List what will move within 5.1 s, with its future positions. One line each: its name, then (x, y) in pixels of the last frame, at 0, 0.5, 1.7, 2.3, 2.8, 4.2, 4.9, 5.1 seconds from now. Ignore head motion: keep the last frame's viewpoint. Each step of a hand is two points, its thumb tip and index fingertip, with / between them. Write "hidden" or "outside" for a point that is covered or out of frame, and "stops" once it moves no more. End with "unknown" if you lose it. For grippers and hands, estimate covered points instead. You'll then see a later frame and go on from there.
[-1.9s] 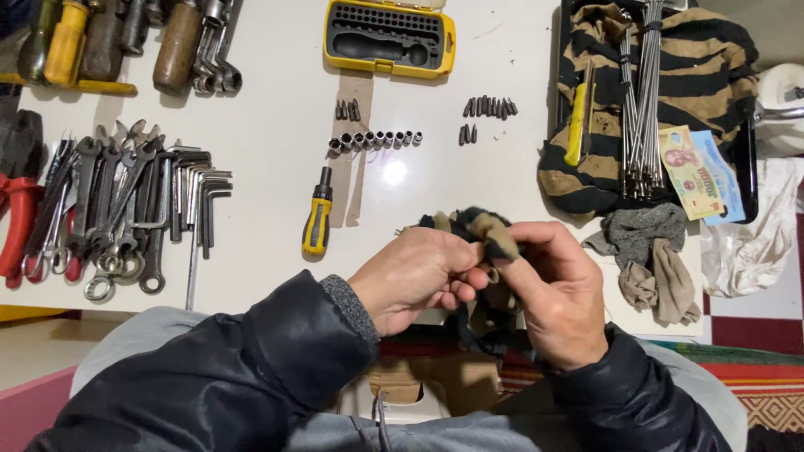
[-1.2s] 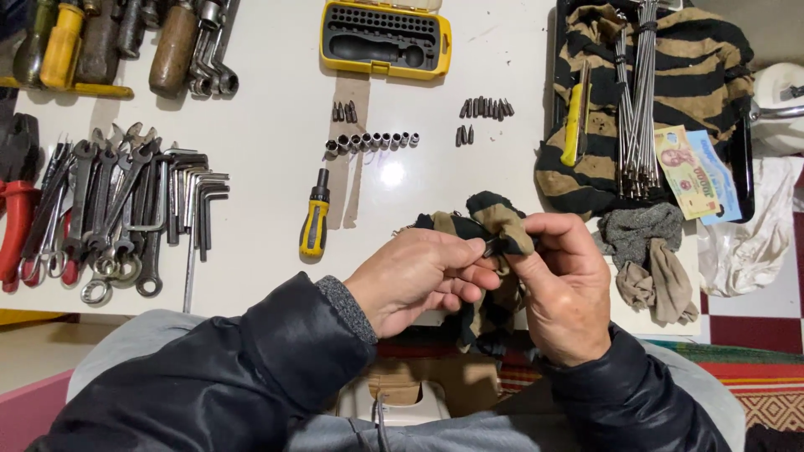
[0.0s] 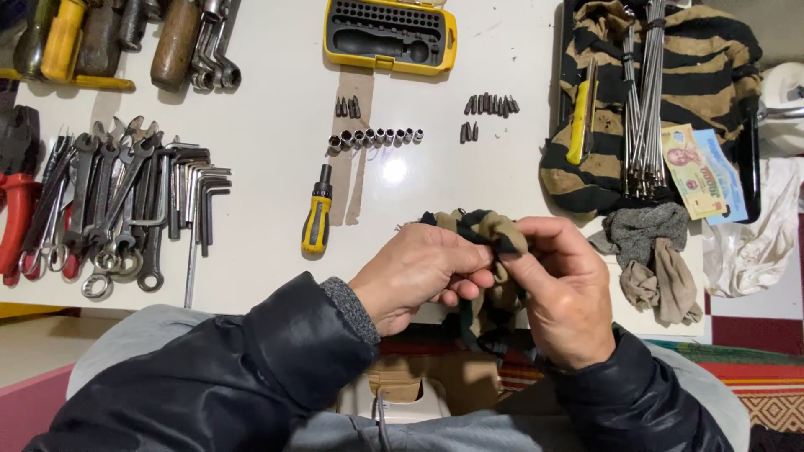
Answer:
left hand: (492, 253)/(491, 270) (491, 244)/(499, 268) (487, 244)/(485, 259) (471, 255)/(475, 266) (481, 238)/(475, 266) (491, 248)/(494, 258) (494, 251)/(502, 257) (498, 255)/(507, 260)
right hand: (506, 250)/(514, 230) (517, 242)/(523, 226) (525, 230)/(532, 208) (515, 258)/(507, 241) (503, 250)/(503, 236) (522, 253)/(524, 237) (515, 260)/(527, 236) (522, 260)/(534, 234)

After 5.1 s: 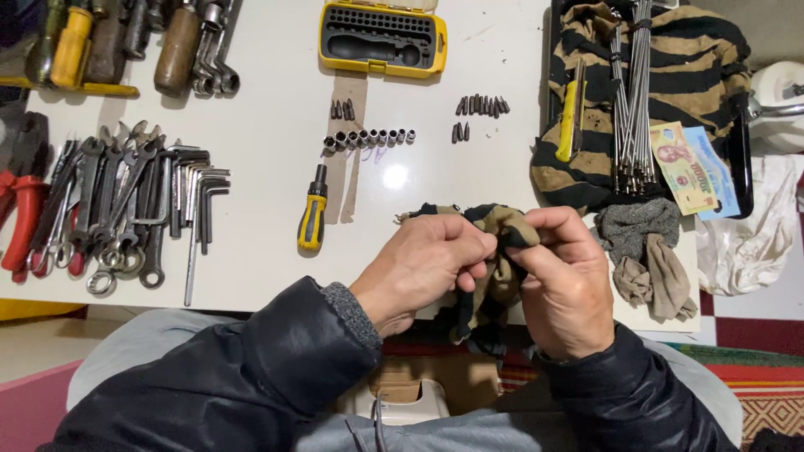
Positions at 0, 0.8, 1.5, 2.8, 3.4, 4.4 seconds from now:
black and tan striped rag: (494, 266) (535, 246) (516, 265) (492, 267) (494, 257) (496, 259)
left hand: (485, 247)/(495, 253) (518, 245)/(519, 253) (523, 246)/(523, 259) (495, 232)/(487, 255) (496, 232)/(498, 255) (501, 239)/(493, 254)
right hand: (510, 253)/(521, 226) (586, 210)/(599, 180) (548, 243)/(557, 218) (514, 242)/(514, 214) (520, 242)/(517, 222) (519, 240)/(523, 213)

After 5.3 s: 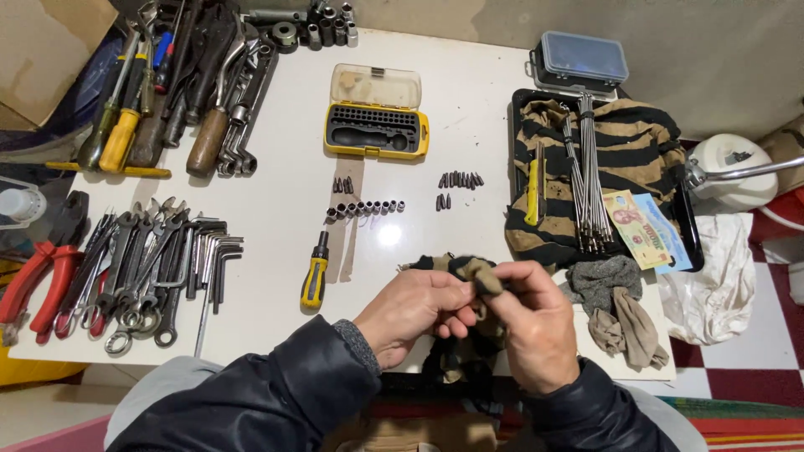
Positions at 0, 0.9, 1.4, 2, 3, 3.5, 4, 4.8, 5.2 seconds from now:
black and tan striped rag: (471, 316) (475, 318) (475, 320) (480, 320) (480, 317) (486, 307) stops
small metal screwdriver bit: hidden hidden hidden (483, 290) (480, 291) (479, 292) (481, 293) (528, 282) (523, 284)
left hand: (476, 287)/(472, 307) (477, 296)/(476, 307) (482, 296)/(480, 307) (482, 294)/(471, 310) (483, 299)/(479, 306) (474, 291)/(476, 312) (476, 291)/(479, 311) (467, 278)/(471, 284) (468, 277)/(481, 264)
right hand: (487, 291)/(490, 275) (493, 291)/(493, 275) (499, 296)/(496, 280) (501, 288)/(500, 272) (502, 296)/(506, 280) (510, 283)/(511, 257) (512, 283)/(514, 262) (510, 278)/(507, 258) (504, 281)/(504, 266)

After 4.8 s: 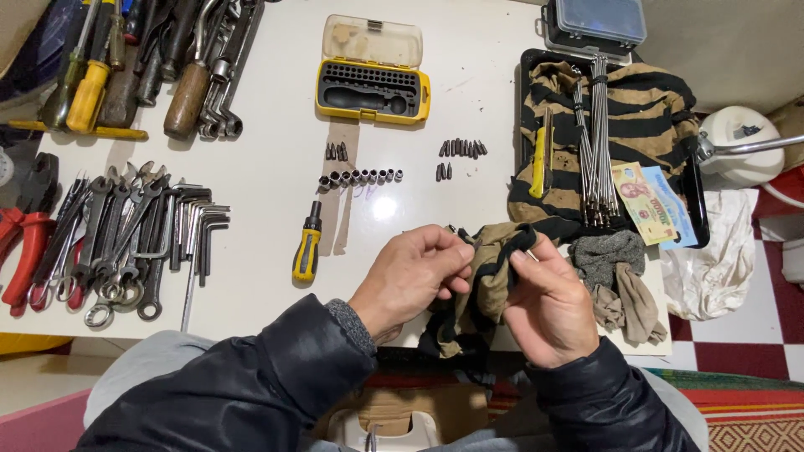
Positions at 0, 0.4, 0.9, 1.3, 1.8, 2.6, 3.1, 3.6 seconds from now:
black and tan striped rag: (485, 279) (481, 281) (470, 283) (472, 290) (468, 280) (475, 292) (477, 290) (471, 293)
left hand: (467, 251)/(471, 257) (469, 250)/(483, 237) (469, 248)/(469, 251) (472, 255)/(470, 274) (474, 265)/(475, 280) (463, 271)/(455, 287) (468, 268)/(468, 283) (468, 279)/(457, 300)
right hand: (512, 252)/(510, 231) (506, 255)/(506, 239) (485, 270)/(489, 249) (487, 265)/(490, 253) (495, 273)/(487, 254) (482, 270)/(484, 257) (492, 269)/(490, 253) (490, 277)/(493, 264)

